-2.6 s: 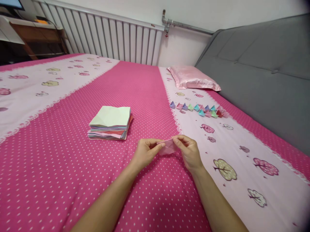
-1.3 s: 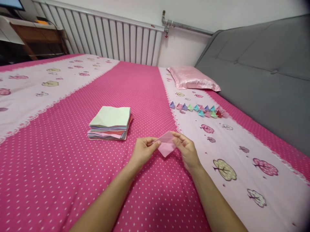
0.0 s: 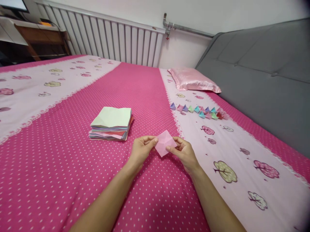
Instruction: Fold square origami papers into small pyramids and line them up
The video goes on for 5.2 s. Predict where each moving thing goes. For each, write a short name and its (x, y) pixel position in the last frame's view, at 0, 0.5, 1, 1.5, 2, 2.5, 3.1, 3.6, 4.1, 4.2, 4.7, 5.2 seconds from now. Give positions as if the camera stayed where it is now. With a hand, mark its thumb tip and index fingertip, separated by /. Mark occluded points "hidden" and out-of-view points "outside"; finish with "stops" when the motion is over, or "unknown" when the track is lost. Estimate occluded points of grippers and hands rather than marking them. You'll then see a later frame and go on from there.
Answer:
pink origami paper: (165, 143) (167, 145) (162, 137) (162, 138) (168, 142) (166, 137) (164, 134) (166, 140) (167, 139) (165, 140) (155, 140) (154, 133)
left hand: (161, 140)/(161, 140) (167, 148)/(166, 149) (163, 143)/(163, 143) (163, 144)/(164, 144) (170, 148)/(172, 147) (164, 145)/(170, 142) (163, 141)/(167, 141) (163, 144)/(166, 144) (170, 153)/(165, 136) (168, 148)/(165, 138) (152, 135)/(153, 132) (146, 129)/(151, 124)
right hand: (167, 147)/(168, 140) (171, 142)/(173, 133) (169, 144)/(170, 133) (166, 147)/(165, 136) (173, 144)/(170, 136) (166, 148)/(164, 133) (168, 145)/(172, 129) (172, 141)/(172, 134) (173, 141)/(178, 132) (172, 141)/(177, 132) (165, 147)/(170, 130) (169, 142)/(174, 133)

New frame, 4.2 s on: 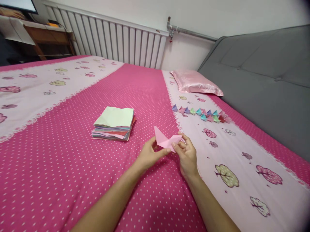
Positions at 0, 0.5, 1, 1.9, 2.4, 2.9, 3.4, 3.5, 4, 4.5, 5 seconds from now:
pink origami paper: (168, 141) (158, 141) (156, 134) (168, 139) (157, 138) (155, 137) (157, 139) (157, 140) (158, 136) (160, 137) (163, 141)
left hand: (171, 149)/(167, 139) (155, 136)/(156, 132) (149, 129)/(154, 125) (161, 137)/(170, 146) (150, 133)/(158, 131) (146, 131)/(154, 127) (151, 133)/(156, 130) (154, 136)/(157, 130) (167, 149)/(169, 139) (167, 146)/(168, 141) (167, 146)/(167, 148)
right hand: (174, 143)/(179, 133) (168, 148)/(173, 132) (171, 143)/(176, 135) (176, 140)/(171, 135) (169, 145)/(167, 137) (169, 149)/(174, 131) (171, 150)/(164, 143) (169, 149)/(164, 145) (168, 146)/(166, 145) (171, 144)/(174, 138) (169, 146)/(171, 139)

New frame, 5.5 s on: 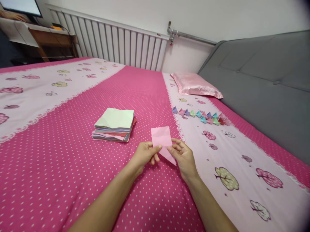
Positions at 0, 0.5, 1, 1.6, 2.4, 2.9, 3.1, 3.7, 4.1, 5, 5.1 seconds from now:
pink origami paper: (163, 143) (169, 146) (168, 140) (166, 136) (166, 138) (170, 140) (170, 144) (170, 142) (168, 142) (170, 152) (170, 152)
left hand: (163, 146)/(161, 152) (153, 141)/(164, 140) (159, 139)/(167, 137) (167, 150)/(168, 141) (165, 144)/(164, 141) (169, 149)/(168, 150) (169, 150)/(167, 153) (167, 146)/(165, 151) (165, 144)/(163, 149) stops
right hand: (169, 147)/(171, 140) (173, 145)/(177, 135) (172, 150)/(168, 145) (171, 147)/(167, 144) (176, 145)/(178, 139) (169, 148)/(170, 142) (169, 148)/(169, 150) (174, 145)/(172, 151) (171, 147)/(171, 151) (178, 144)/(174, 144) (177, 145)/(174, 143)

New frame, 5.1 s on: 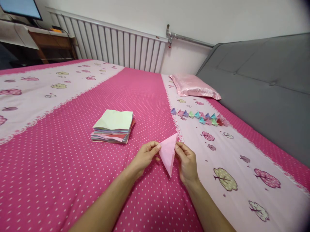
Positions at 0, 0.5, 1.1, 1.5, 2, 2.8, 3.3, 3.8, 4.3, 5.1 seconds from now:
pink origami paper: (169, 153) (168, 156) (169, 154) (165, 155) (164, 148) (163, 154) (161, 156) stops
left hand: (164, 146)/(163, 151) (165, 146)/(166, 151) (170, 155)/(169, 142) (164, 151)/(167, 141) (162, 150)/(166, 140) (161, 164)/(162, 152) (163, 164)/(160, 150) (163, 166)/(160, 152) (164, 167)/(161, 150) (151, 159)/(149, 158)
right hand: (175, 146)/(173, 144) (167, 152)/(168, 142) (171, 151)/(171, 143) (170, 152)/(167, 144) (170, 151)/(167, 147) (164, 158)/(163, 146) (164, 161)/(159, 143) (163, 160)/(164, 146) (164, 161)/(169, 146) (165, 161)/(167, 146)

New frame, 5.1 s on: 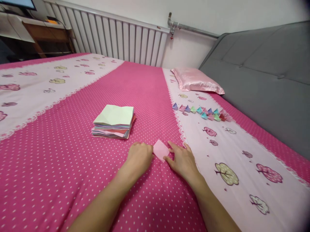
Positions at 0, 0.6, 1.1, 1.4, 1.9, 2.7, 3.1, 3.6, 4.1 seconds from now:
left hand: (152, 154)/(150, 153) (156, 153)/(159, 157) (157, 154)/(159, 157) (158, 154)/(160, 156) (158, 152)/(160, 155) (155, 148)/(153, 149) (152, 147)/(150, 150) (153, 147)/(155, 148) (155, 148)/(154, 148)
right hand: (166, 156)/(168, 141) (170, 155)/(166, 143) (171, 153)/(166, 147) (170, 153)/(167, 147) (171, 153)/(167, 147) (168, 147)/(167, 149) (167, 147)/(168, 149) (165, 147)/(164, 146) (165, 149)/(164, 147)

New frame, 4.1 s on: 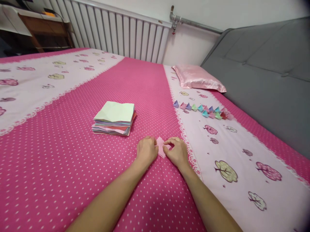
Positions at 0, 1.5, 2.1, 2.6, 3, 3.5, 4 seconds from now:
pink origami paper: (161, 147) (166, 145) (165, 147) (164, 150) (166, 148) (172, 141) (165, 147)
left hand: (155, 145)/(155, 145) (160, 143)/(159, 137) (162, 146)/(161, 146) (161, 150)/(157, 151) (158, 148)/(157, 149) (158, 143)/(159, 142) (166, 146)/(162, 150)
right hand: (165, 146)/(164, 144) (169, 141)/(167, 136) (165, 145)/(165, 138) (163, 149)/(163, 141) (166, 147)/(166, 139) (173, 139)/(173, 134) (164, 147)/(167, 138)

